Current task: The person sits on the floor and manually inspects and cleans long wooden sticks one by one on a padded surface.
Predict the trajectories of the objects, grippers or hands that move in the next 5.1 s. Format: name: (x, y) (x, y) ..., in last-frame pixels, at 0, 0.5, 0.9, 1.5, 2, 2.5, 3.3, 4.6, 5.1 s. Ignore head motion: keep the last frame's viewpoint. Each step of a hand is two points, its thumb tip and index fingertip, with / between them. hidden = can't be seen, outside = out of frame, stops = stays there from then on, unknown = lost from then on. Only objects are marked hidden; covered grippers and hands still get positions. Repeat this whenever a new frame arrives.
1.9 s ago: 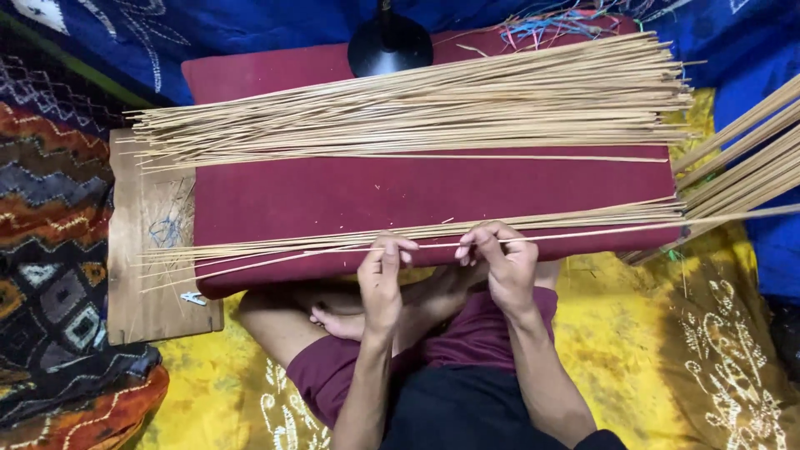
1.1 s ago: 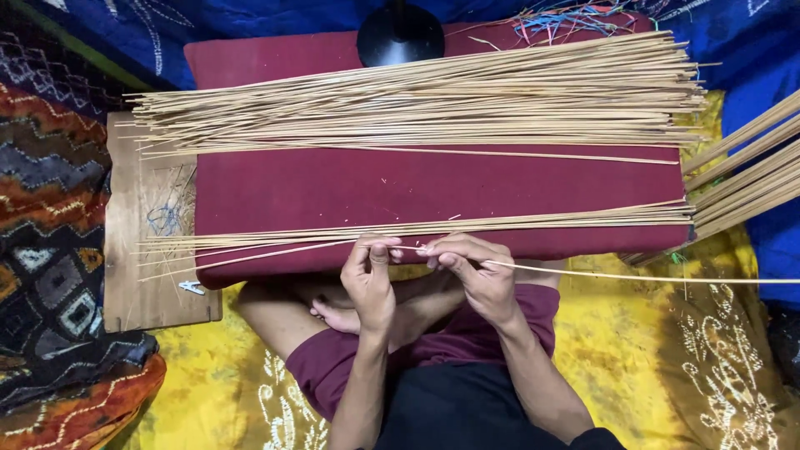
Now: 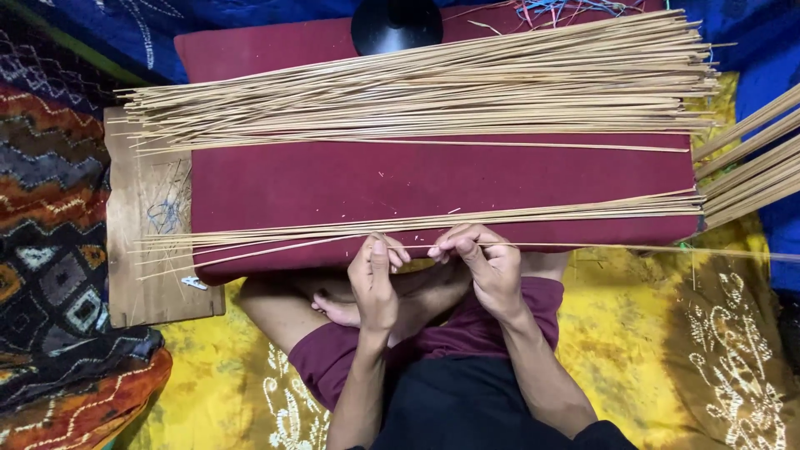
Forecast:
long thin wooden stick: (719, 252) (723, 247) (720, 257) (717, 257) (719, 263) (714, 264) (696, 267) (627, 223) (601, 234)
left hand: (376, 240)/(401, 265) (401, 264)/(398, 237) (377, 254)/(403, 274) (382, 254)/(409, 266) (400, 247)/(415, 255) (411, 242)/(420, 234) (390, 233)/(410, 242) (387, 234)/(382, 225) (407, 233)/(393, 226)
right hand: (458, 236)/(440, 249) (486, 235)/(463, 249) (477, 241)/(456, 253) (473, 243)/(452, 257) (474, 241)/(453, 253) (461, 243)/(440, 253) (450, 236)/(430, 240) (467, 225)/(458, 201) (454, 230)/(446, 207)

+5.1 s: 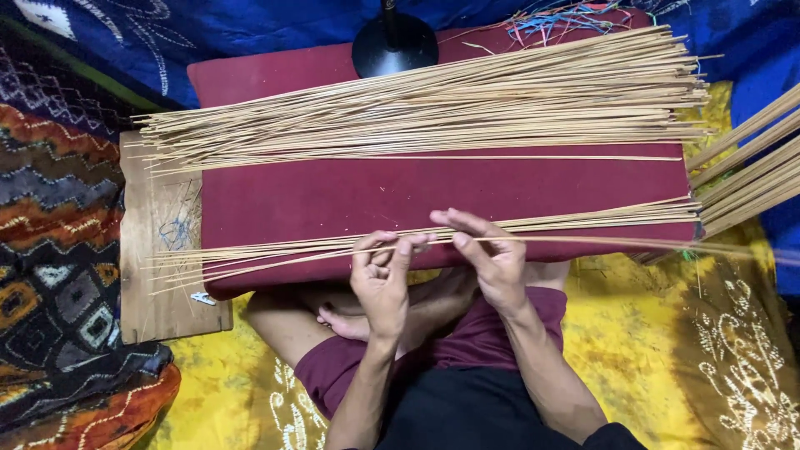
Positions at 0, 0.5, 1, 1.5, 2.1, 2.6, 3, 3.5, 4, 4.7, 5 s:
long thin wooden stick: (594, 240) (566, 224) (546, 215) (532, 240) (502, 241) (451, 248) (408, 244) (399, 246) (353, 252) (302, 267) (331, 253)
left hand: (407, 240)/(393, 233) (397, 243)/(383, 250) (405, 249)/(392, 257) (377, 244)/(362, 242) (393, 246)/(370, 238) (410, 245)/(389, 239) (410, 239)/(389, 236) (394, 235)/(385, 242) (389, 239)/(381, 246) (406, 250)/(396, 254) (393, 244)/(389, 249)
right hand: (452, 237)/(445, 215) (460, 236)/(449, 239) (483, 225)/(459, 244) (458, 235)/(451, 219) (467, 236)/(461, 218) (454, 242)/(447, 229) (464, 231)/(452, 224) (459, 234)/(448, 235) (465, 237)/(456, 246) (442, 252)/(438, 254) (437, 253)/(433, 253)

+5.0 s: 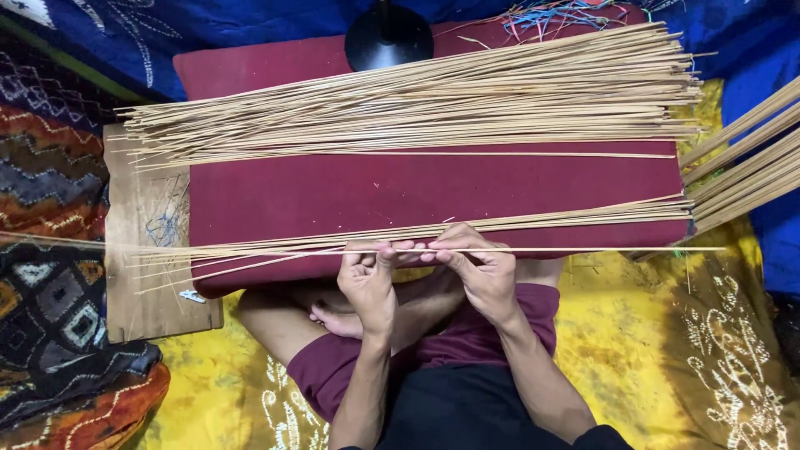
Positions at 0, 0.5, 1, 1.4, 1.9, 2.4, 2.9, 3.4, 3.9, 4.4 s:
long thin wooden stick: (325, 252) (294, 272) (269, 267) (263, 264) (255, 267) (241, 271) (239, 266) (248, 298) (212, 275) (192, 278)
left hand: (388, 242)/(384, 248) (405, 249)/(393, 255) (379, 240)/(370, 250) (398, 244)/(389, 249) (377, 235)/(367, 239) (349, 236)/(344, 241) (363, 235)/(355, 242) (417, 245)/(407, 254) (385, 233)/(375, 238) (372, 239)/(356, 244)
right hand: (433, 252)/(429, 251) (448, 247)/(437, 250) (475, 249)/(464, 207) (458, 235)/(447, 241) (461, 235)/(454, 241) (486, 218)/(476, 224) (438, 234)/(449, 190) (463, 219)/(452, 245) (479, 226)/(467, 230) (456, 244)/(457, 214)

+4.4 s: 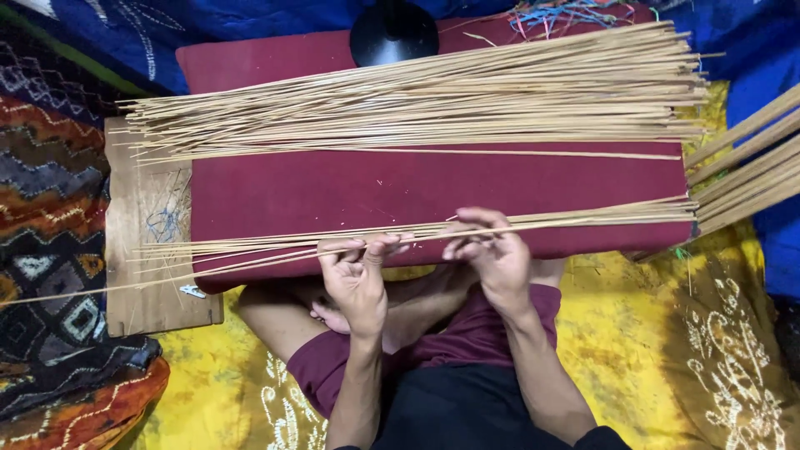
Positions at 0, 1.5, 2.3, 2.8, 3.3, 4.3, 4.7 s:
long thin wooden stick: (194, 275) (150, 280) (135, 279) (127, 282) (117, 274) (116, 263) (114, 255)
left hand: (377, 237)/(360, 242) (408, 237)/(383, 236) (407, 234)/(389, 238) (386, 230)/(368, 236) (392, 225)/(374, 230) (408, 234)/(392, 237) (414, 234)/(399, 240)
right hand: (461, 244)/(462, 214) (485, 227)/(460, 232) (462, 240)/(458, 238) (480, 214)/(474, 219) (497, 210)/(477, 184) (478, 231)/(467, 245) (478, 239)/(474, 255)

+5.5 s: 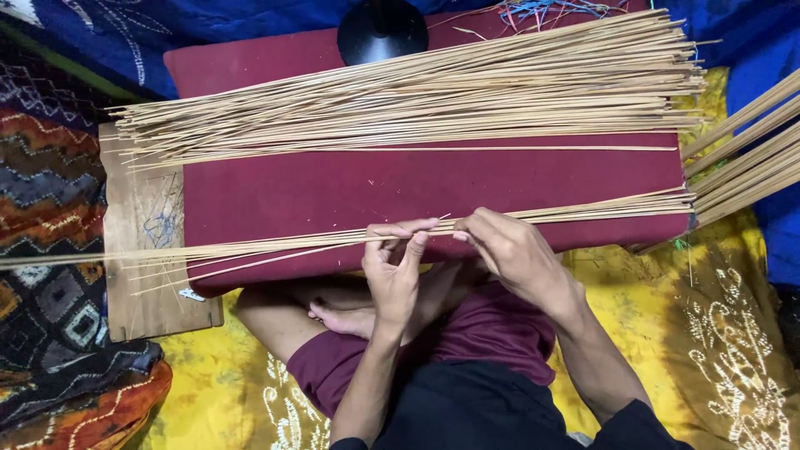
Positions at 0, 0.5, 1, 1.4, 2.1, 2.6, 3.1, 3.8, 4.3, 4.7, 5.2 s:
long thin wooden stick: (106, 256) (328, 236) (401, 224) (398, 214) (399, 203) stops
long thin wooden stick: (404, 149) (404, 149) (404, 149) (404, 149) (404, 149) (403, 153) (586, 163) (682, 205) (689, 201) (689, 194) (698, 234)
left hand: (423, 230)/(409, 233) (412, 234)/(414, 229) (338, 242)/(339, 230) (341, 241)/(337, 225) (345, 186)/(344, 186) (332, 177)/(345, 174) (243, 219)/(242, 208) (292, 233)/(318, 244) (348, 252)/(374, 248) (364, 247)/(370, 229) (348, 234)/(372, 235)
right hand: (463, 231)/(464, 234) (533, 220)/(526, 216) (640, 204)/(639, 194) (636, 195)/(635, 192) (507, 159)/(503, 147) (528, 157)/(527, 153) (598, 145)/(608, 154) (518, 204)/(503, 211) (491, 215)/(473, 227) (512, 212)/(490, 225) (495, 229)/(472, 237)

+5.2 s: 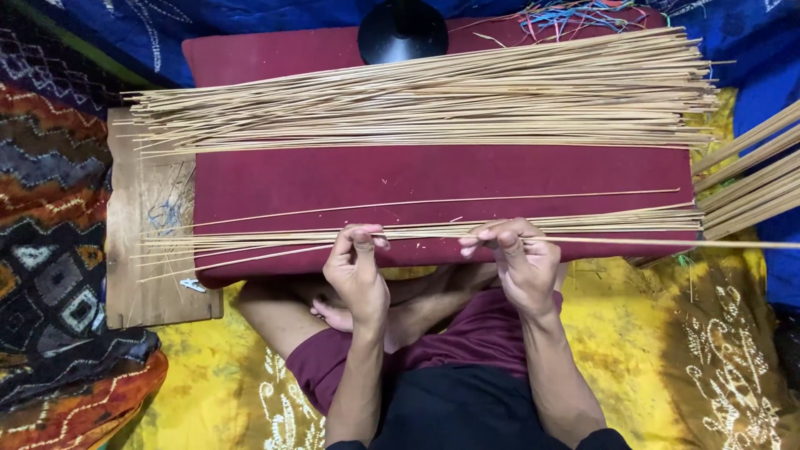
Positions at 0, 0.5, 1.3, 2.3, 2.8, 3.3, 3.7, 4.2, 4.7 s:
long thin wooden stick: (712, 244) (709, 252) (705, 243) (698, 223) (686, 246) (659, 238) (631, 229) (603, 230) (579, 225)
left hand: (360, 230)/(382, 232) (371, 230)/(392, 248) (391, 233)/(408, 239) (396, 237)/(412, 255) (385, 235)/(393, 229) (388, 236)/(386, 223) (397, 237)/(382, 222) (401, 238)/(383, 224) (382, 234)/(357, 220)
right hand: (507, 232)/(482, 239) (522, 226)/(495, 233) (523, 220)/(499, 232) (489, 219)/(498, 185) (462, 236)/(467, 204) (472, 229)/(484, 193) (474, 227)/(475, 201) (489, 225)/(480, 214) (487, 224)/(477, 212)

